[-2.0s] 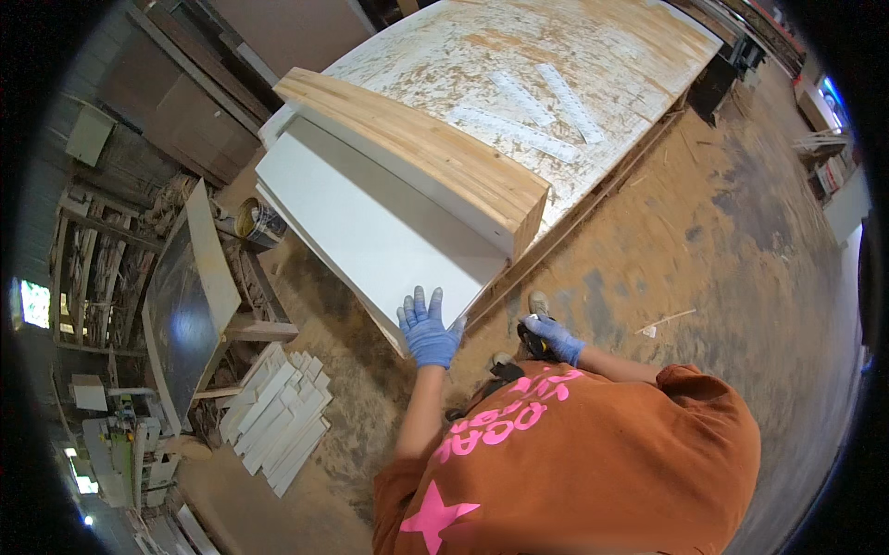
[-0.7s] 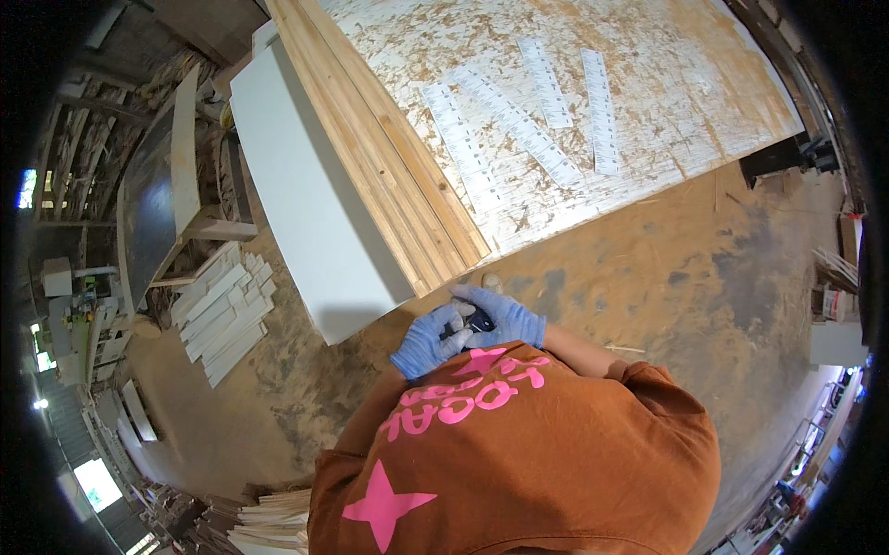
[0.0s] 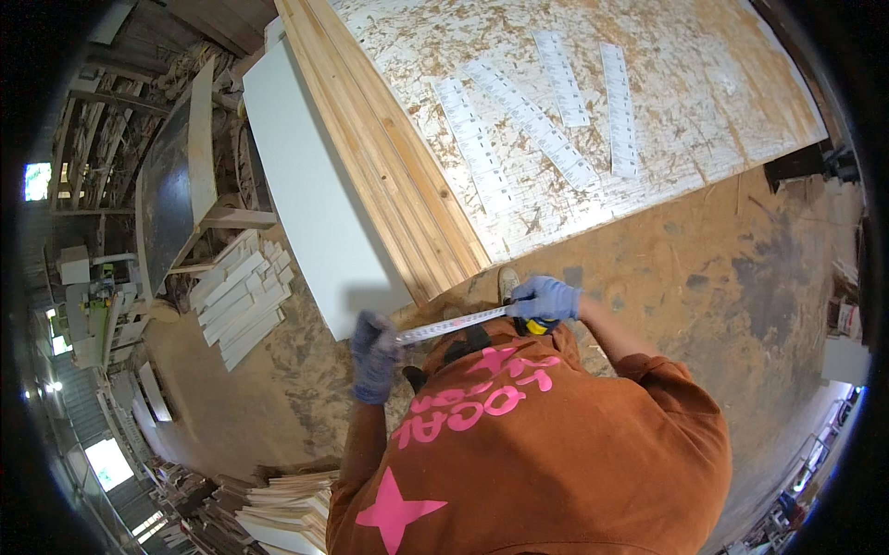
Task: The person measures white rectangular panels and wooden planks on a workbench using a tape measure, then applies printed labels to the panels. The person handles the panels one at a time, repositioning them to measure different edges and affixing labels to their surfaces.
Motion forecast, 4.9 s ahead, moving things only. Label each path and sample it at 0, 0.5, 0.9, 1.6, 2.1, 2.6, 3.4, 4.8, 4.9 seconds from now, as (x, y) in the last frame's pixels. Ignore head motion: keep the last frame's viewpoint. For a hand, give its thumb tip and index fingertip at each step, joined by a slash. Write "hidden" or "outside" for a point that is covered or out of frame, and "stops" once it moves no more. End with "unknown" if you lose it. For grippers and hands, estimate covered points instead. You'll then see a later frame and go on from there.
yellow and black tape measure: (536, 322) (608, 343) (516, 364) (495, 387) (455, 363) (445, 374) (431, 381) (413, 390) (411, 391)
white rectangular panel with corner holes: (311, 198) (311, 198) (311, 198) (323, 201) (295, 198) (300, 221) (316, 230) (319, 207) (319, 207)
left hand: (389, 327)/(385, 324) (220, 288)/(227, 282) (381, 262)/(388, 260) (319, 192)/(313, 189) (347, 240)/(332, 220) (344, 239)/(329, 220) (359, 245)/(349, 220) (341, 259)/(334, 231) (343, 260)/(333, 231)
right hand: (510, 316)/(519, 315) (580, 333)/(581, 340) (480, 338)/(484, 352) (474, 357)/(471, 369) (443, 334)/(439, 343) (437, 346)/(437, 354) (429, 348)/(428, 354) (402, 365)/(394, 376) (401, 366)/(394, 376)

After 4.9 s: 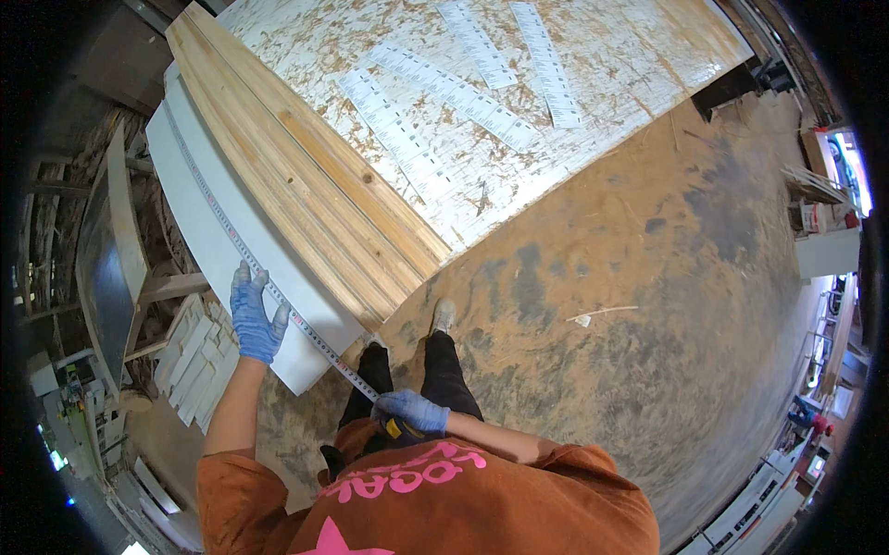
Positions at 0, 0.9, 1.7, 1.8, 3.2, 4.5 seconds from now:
yellow and black tape measure: (399, 427) (401, 426) (399, 424) (399, 424) (377, 405) (357, 394)
right hand: (378, 402)/(374, 415) (380, 405)/(377, 421) (380, 403)/(376, 422) (380, 403)/(376, 421) (357, 388)/(354, 395) (344, 386)/(336, 368)

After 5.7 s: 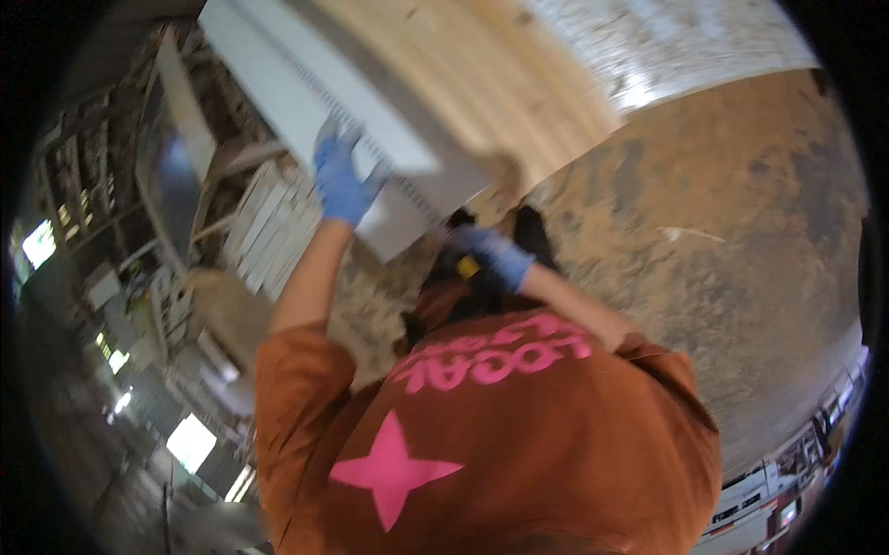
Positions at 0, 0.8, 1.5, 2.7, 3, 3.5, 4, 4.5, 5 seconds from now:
yellow and black tape measure: (469, 266) (485, 258) (491, 263) (506, 269) (484, 280) (437, 360) (342, 325) (303, 303) (298, 300)
white rectangular panel with corner holes: (333, 118) (333, 106) (325, 93) (313, 93) (328, 93) (329, 79) (335, 79) (347, 78) (357, 68)
left hand: (384, 166)/(358, 129) (396, 153)/(368, 118) (355, 145)/(329, 124) (348, 144)/(328, 120) (404, 151)/(393, 106) (413, 78)/(410, 32) (418, 79)/(425, 42) (423, 78)/(435, 43) (433, 75)/(447, 39)
right hand: (458, 266)/(445, 256) (467, 236)/(458, 245) (456, 219)/(454, 227) (470, 230)/(467, 239) (462, 231)/(458, 246) (439, 321)/(435, 324) (361, 313)/(352, 310) (325, 291)/(315, 286) (322, 287)/(311, 283)

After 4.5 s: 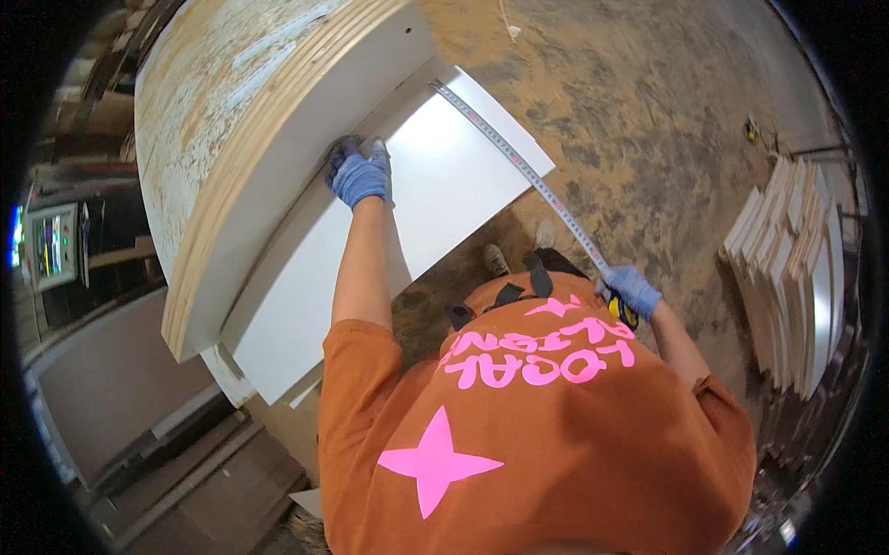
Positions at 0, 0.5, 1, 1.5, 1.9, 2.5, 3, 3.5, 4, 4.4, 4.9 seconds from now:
yellow and black tape measure: (620, 308) (616, 316) (613, 311) (613, 313) (613, 314) (607, 298) (609, 286) (600, 279) (592, 275) (597, 261) (601, 248)
white rectangular panel with corner holes: (375, 222) (369, 216) (368, 216) (369, 216) (368, 216) (378, 217) (357, 227) (294, 181) (294, 190) (282, 205) (269, 228)
left hand: (379, 143)/(354, 140) (379, 139)/(352, 136) (380, 139)/(356, 136) (380, 138)/(356, 137) (381, 138)/(352, 134) (423, 288)/(406, 245) (348, 287)/(349, 258) (271, 177)/(230, 171) (271, 162)/(233, 161) (276, 156)/(237, 152) (279, 153)/(241, 149)
right hand: (602, 272)/(600, 293) (598, 274)/(594, 295) (594, 271)/(592, 292) (592, 272)/(591, 290) (591, 270)/(591, 290) (600, 253)/(592, 275) (610, 235)/(598, 256) (598, 232)/(587, 252) (584, 232)/(575, 249) (589, 225)/(582, 243) (598, 216)/(588, 233)

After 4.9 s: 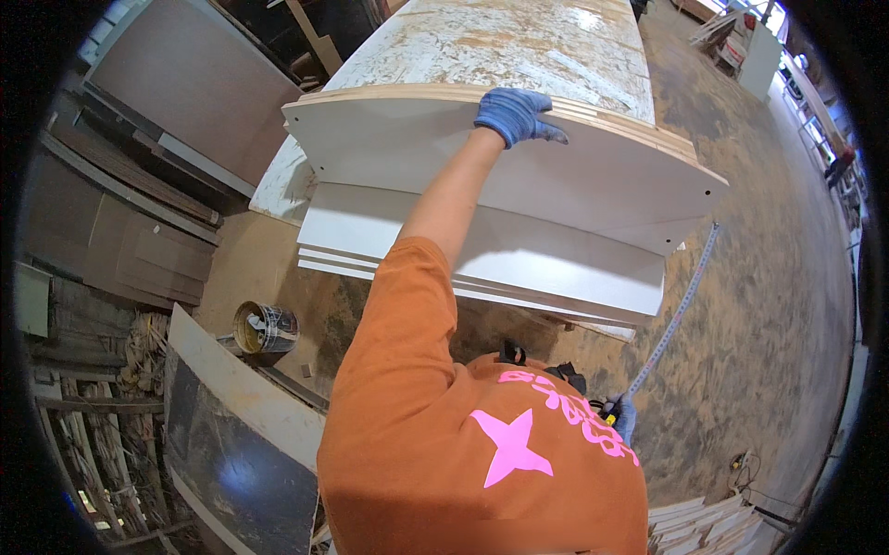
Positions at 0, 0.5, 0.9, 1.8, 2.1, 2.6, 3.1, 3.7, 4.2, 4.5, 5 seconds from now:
yellow and black tape measure: (610, 413) (610, 413) (606, 421) (596, 421) stops
white rectangular panel with corner holes: (493, 160) (493, 159) (512, 162) (539, 224) (536, 238) (530, 251) stops
left hand: (566, 144)/(542, 108) (566, 146)/(542, 108) (565, 143)/(544, 105) (560, 171)/(530, 162) (558, 188)/(535, 182) (546, 217)/(541, 195) stops

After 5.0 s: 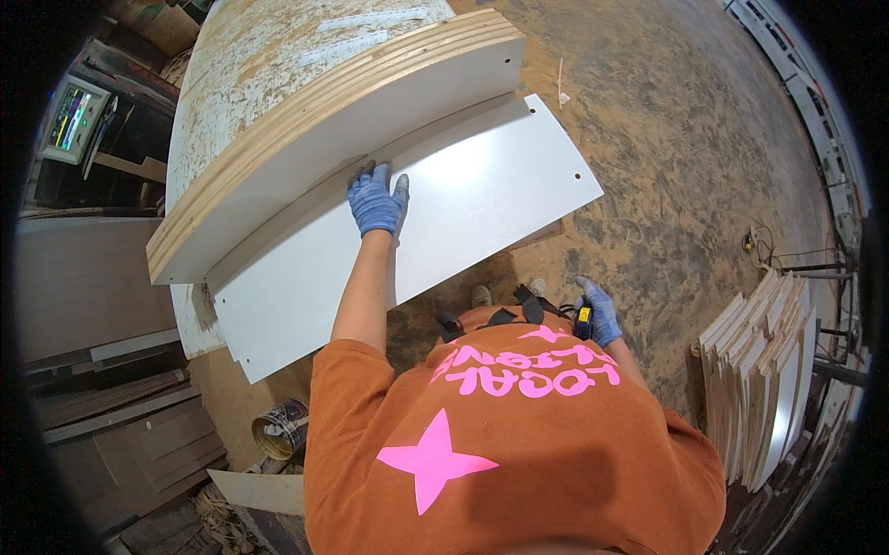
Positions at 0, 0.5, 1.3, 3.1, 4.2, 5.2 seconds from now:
white rectangular panel with corner holes: (406, 226) (406, 226) (406, 226) (402, 229) (407, 217) (387, 218)
left hand: (405, 179)/(384, 165) (404, 178)/(384, 164) (404, 179)/(385, 166) (476, 258)/(465, 211) (354, 196)/(337, 172) (401, 283)/(395, 251)
right hand: (585, 281)/(576, 280) (583, 283)/(574, 285) (583, 285)/(574, 292) (578, 287)/(570, 291) stops

